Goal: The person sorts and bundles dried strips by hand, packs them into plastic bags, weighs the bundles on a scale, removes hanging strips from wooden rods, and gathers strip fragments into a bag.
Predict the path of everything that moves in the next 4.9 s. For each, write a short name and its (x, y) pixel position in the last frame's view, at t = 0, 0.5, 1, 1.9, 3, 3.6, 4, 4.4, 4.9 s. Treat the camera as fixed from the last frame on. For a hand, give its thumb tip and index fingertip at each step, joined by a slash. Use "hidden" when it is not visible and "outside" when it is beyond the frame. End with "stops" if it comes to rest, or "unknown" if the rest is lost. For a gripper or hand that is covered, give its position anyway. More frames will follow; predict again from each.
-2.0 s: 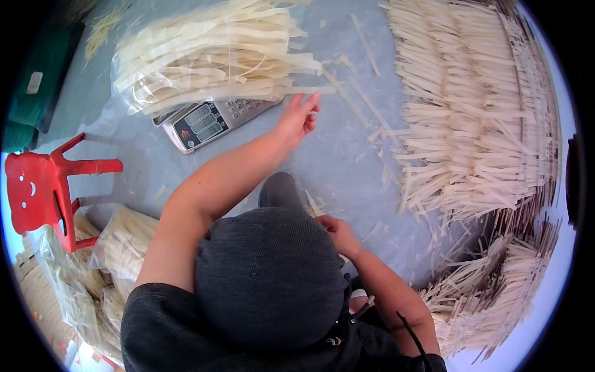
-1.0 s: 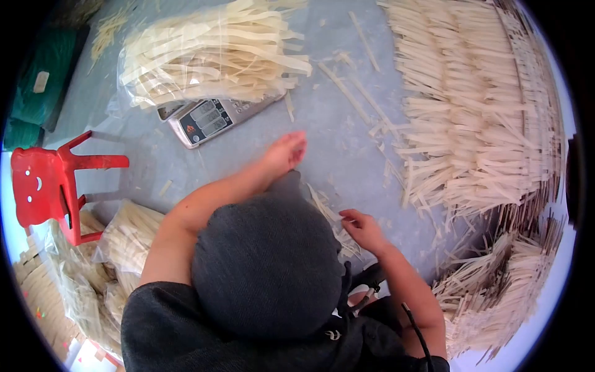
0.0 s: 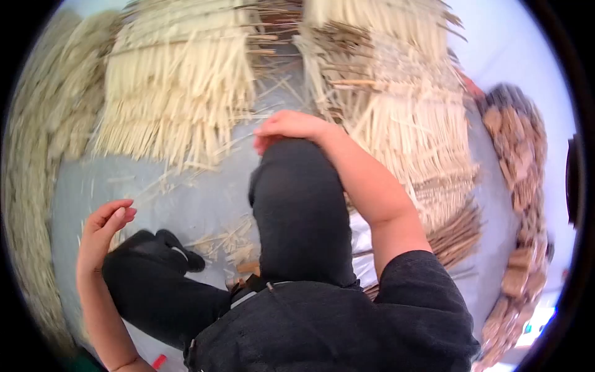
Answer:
long wooden rod: hidden (435, 175) (434, 165) (408, 97) (286, 74) (244, 126) (213, 134) (203, 152) (200, 141)
bundle of pale dried strips: hidden (426, 147) (427, 143) (418, 124) (269, 93) (242, 141) (216, 146) (209, 155) (202, 151)
left hand: (123, 210)/(131, 204) (342, 101)/(341, 102) (367, 125)/(366, 127) (354, 101)/(354, 95) (158, 147)/(153, 145) (138, 200)/(138, 193) (137, 189)/(140, 183) (123, 195)/(113, 194) (128, 180)/(131, 177)
right hand: (259, 134)/(259, 146) (380, 174)/(376, 174) (384, 164)/(380, 167) (350, 105)/(351, 103) (295, 92)/(294, 81) (350, 89)/(360, 89) (308, 97)/(300, 97) (313, 111)/(308, 112) (303, 102)/(295, 104)

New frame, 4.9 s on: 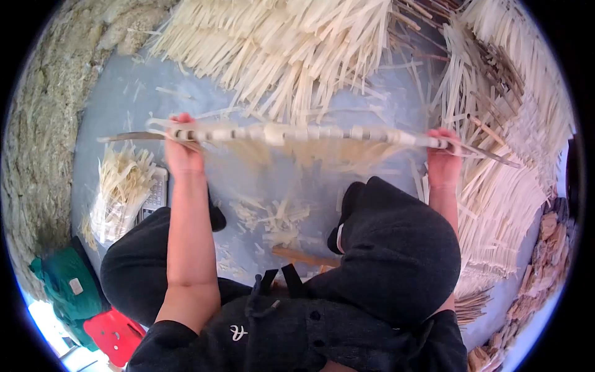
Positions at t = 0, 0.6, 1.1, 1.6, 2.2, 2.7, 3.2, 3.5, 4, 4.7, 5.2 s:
long wooden rod: (307, 134) (320, 143) (323, 152) (322, 154) (302, 152) (312, 152) (323, 152) (349, 150) (361, 142) (387, 138) (402, 142)
bundle of pale dried strips: (302, 145) (313, 151) (316, 154) (312, 160) (283, 176) (279, 176) (258, 172) (253, 171) (251, 169) (249, 164) (243, 165)
left hand: (173, 124)/(179, 119) (217, 130)/(228, 125) (225, 136)/(237, 136) (238, 142)/(246, 138) (216, 124)/(225, 138) (288, 138)/(279, 120) (317, 151)/(320, 149) (302, 148)/(305, 147) (300, 145)/(303, 141) (295, 141)/(295, 135) (289, 143)/(286, 137)
right hand: (450, 139)/(440, 132) (412, 137)/(394, 131) (402, 143)/(383, 138) (393, 141)/(375, 135) (379, 151)/(359, 155) (374, 151)/(367, 151) (391, 152)/(387, 149) (448, 154)/(447, 151) (400, 139)/(397, 136) (435, 129)/(435, 124) (469, 135)/(469, 130)

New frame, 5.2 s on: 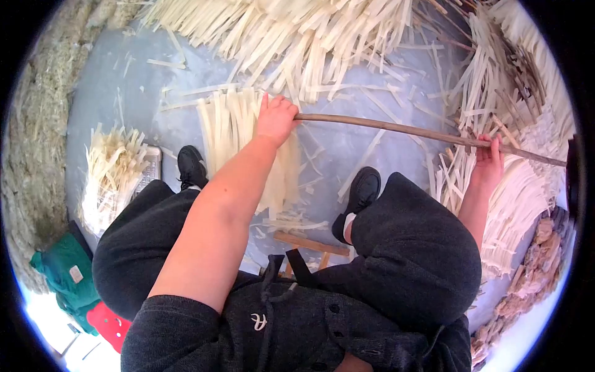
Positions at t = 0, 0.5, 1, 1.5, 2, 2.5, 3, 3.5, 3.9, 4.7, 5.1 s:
long wooden rod: (423, 133) (460, 155) hidden (454, 346) hidden hidden hidden hidden hidden hidden hidden
single pale dried strip: hidden hidden hidden hidden hidden hidden hidden hidden (275, 223) (176, 207) hidden
left hand: (297, 122)/(294, 115) (323, 117)/(321, 90) (509, 278)/(472, 274) (464, 369)/(473, 357) (442, 352)/(461, 312) (46, 314)/(33, 281) (48, 228)/(51, 200) (168, 146)/(173, 141) (184, 183)/(189, 180) (186, 169)/(190, 163) (188, 156)/(186, 148)
right hand: (495, 140)/(494, 134) (526, 181)/(527, 173) unknown

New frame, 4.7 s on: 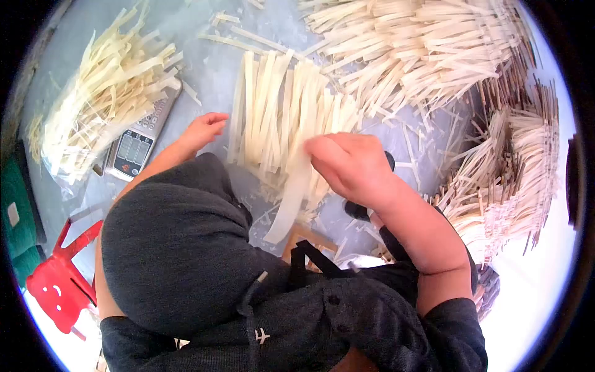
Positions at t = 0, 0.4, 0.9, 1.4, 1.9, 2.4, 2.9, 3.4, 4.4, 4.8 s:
bundle of pale dried strips: (288, 119) (288, 119) (237, 121) (238, 115) (262, 120) (252, 119) (241, 126) (212, 97) (241, 91) (249, 70)
left hand: (224, 126)/(225, 119) (229, 110)/(222, 98) (233, 115)/(224, 114) (225, 109)/(213, 96) (235, 114)/(236, 96) (201, 100)/(229, 110) (201, 100)/(221, 102) (202, 87)/(214, 79) (211, 118)/(229, 86) (166, 107)/(170, 74)
right hand: (314, 160)/(312, 152) (306, 120)/(314, 108) (251, 123)/(258, 97) (225, 104)/(251, 87) (239, 105)/(238, 96) (224, 119)/(219, 107) (220, 113)/(219, 104) (202, 128)/(220, 73) (205, 144)/(206, 123) (201, 115)/(206, 92)

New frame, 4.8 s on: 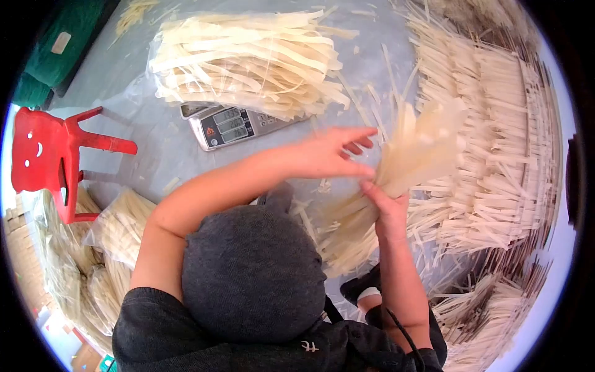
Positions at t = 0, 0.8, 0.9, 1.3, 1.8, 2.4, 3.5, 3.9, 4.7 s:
clear plastic bag of dried strips: (242, 65) (234, 65) (232, 65) (234, 63) (234, 61) (227, 61) (222, 62) (221, 62) (216, 63)
bundle of pale dried strips: (395, 172) (313, 58) (305, 58) (311, 53) (314, 37) (302, 51) (287, 48) (278, 46) (227, 40)
left hand: (367, 167)/(373, 140) (223, 36)/(233, 27) (216, 34)/(226, 24) (230, 29)/(233, 24) (251, 36)/(251, 18) (268, 68)/(286, 36) (257, 55)/(262, 26) (267, 54)/(273, 29) (272, 57)/(285, 31)
right hand: (366, 185)/(375, 171) (345, 71)/(328, 27) (347, 69)/(314, 29) (346, 62)/(297, 34) (336, 38)/(285, 12) (312, 57)/(285, 29) (317, 60)/(283, 37) (305, 62)/(279, 34) (287, 62)/(307, 24)

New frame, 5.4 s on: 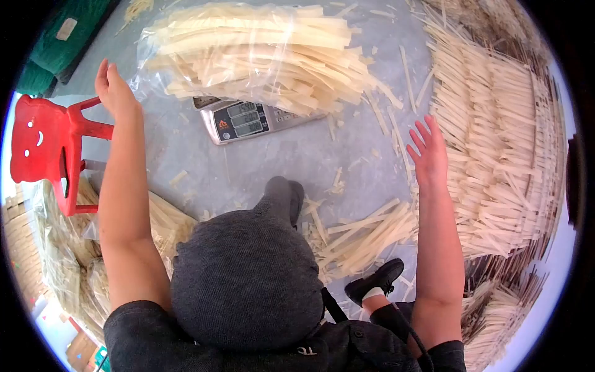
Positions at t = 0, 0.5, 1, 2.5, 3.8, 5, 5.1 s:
small handful of dried strips: hidden hidden hidden (323, 42) (407, 195) (364, 220) (364, 220)
left hand: (111, 64)/(106, 59) (154, 19)/(170, 19) (310, 53)/(310, 10) (292, 52)/(280, 11) (279, 37)/(275, 4) (321, 180)/(334, 181) (314, 187)/(323, 187)
right hand: (435, 119)/(426, 117) (366, 39)/(361, 35) (335, 42)/(342, 23) (352, 51)/(364, 39) (389, 202)/(387, 205) (336, 238)/(331, 248) (341, 240)/(339, 247)

